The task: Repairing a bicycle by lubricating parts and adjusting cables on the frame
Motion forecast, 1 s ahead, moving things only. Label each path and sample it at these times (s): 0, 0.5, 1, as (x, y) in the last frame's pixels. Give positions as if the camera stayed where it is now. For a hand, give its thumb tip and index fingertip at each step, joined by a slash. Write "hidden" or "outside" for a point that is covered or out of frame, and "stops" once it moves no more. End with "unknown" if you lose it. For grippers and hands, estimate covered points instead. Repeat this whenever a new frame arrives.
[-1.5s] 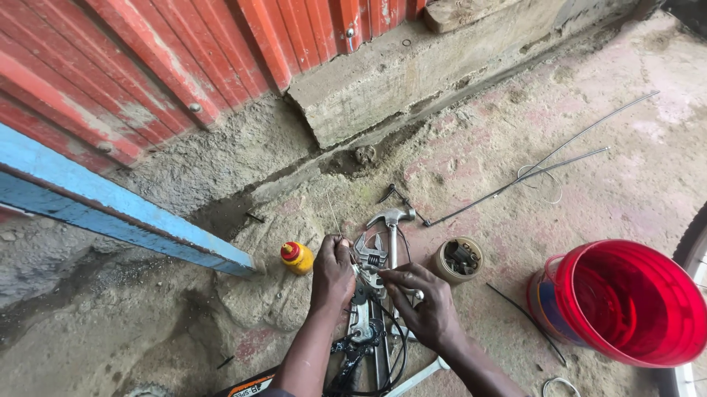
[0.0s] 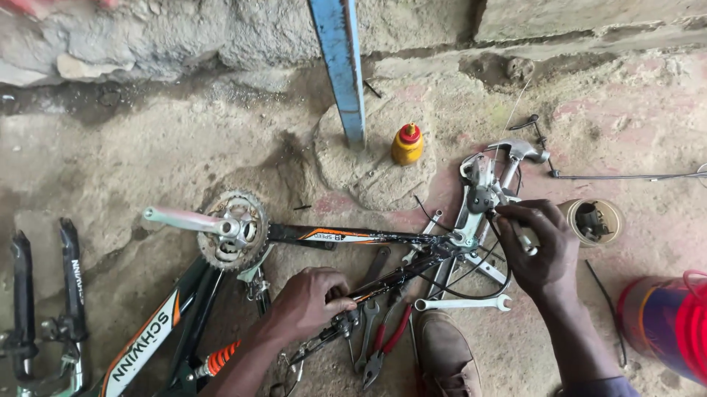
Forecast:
small silver socket wrench: (526, 239) (546, 235) (544, 238)
right hand: (501, 218)/(500, 210) (525, 211)/(519, 205) (523, 215)/(520, 204)

